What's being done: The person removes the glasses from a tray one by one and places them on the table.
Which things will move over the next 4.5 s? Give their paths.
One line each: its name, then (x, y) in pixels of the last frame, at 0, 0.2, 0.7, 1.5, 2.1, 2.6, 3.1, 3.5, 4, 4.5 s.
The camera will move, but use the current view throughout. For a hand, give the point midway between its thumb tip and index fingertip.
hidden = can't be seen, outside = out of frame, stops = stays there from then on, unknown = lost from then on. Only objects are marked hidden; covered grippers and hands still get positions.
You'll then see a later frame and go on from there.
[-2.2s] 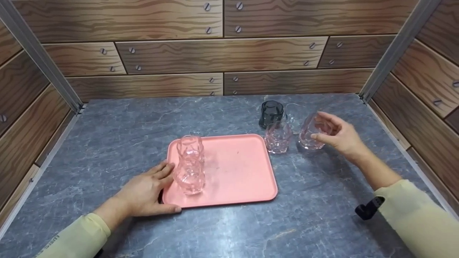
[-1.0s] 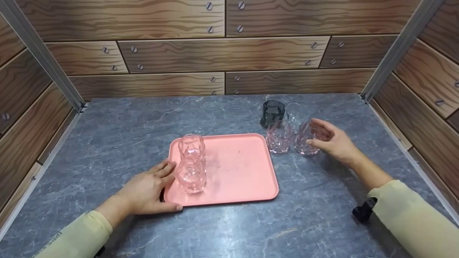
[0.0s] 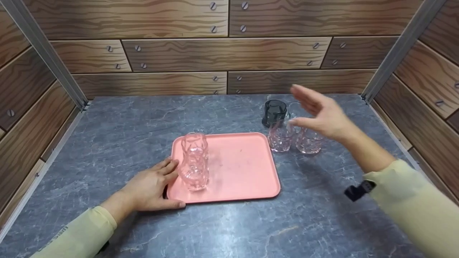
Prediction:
pink faceted glass: (194, 146) (194, 146) (194, 146) (194, 146) (195, 146) (198, 146) (212, 141) (228, 141) (256, 143) (284, 148)
right hand: (296, 109) (272, 111) (223, 121) (205, 139) (201, 145) (205, 143) (220, 137) (236, 138) (264, 141) (292, 145)

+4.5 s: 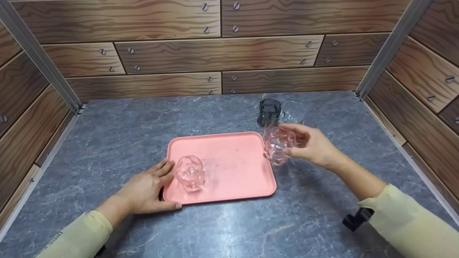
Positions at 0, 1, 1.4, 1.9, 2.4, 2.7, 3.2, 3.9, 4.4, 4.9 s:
pink faceted glass: (279, 146) (288, 160) stops
right hand: (287, 143) (294, 155) (293, 156) (293, 156) (293, 156) (293, 156) (283, 139) (211, 155) (195, 169) (192, 172)

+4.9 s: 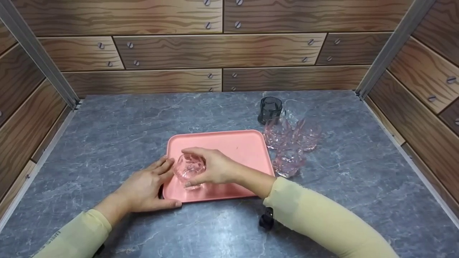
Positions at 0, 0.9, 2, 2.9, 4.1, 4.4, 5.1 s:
pink faceted glass: (190, 171) (195, 172) (245, 148) (313, 133) (322, 156) stops
right hand: (192, 170) (197, 171) (246, 148) (313, 130) (323, 152) (320, 153) (319, 154)

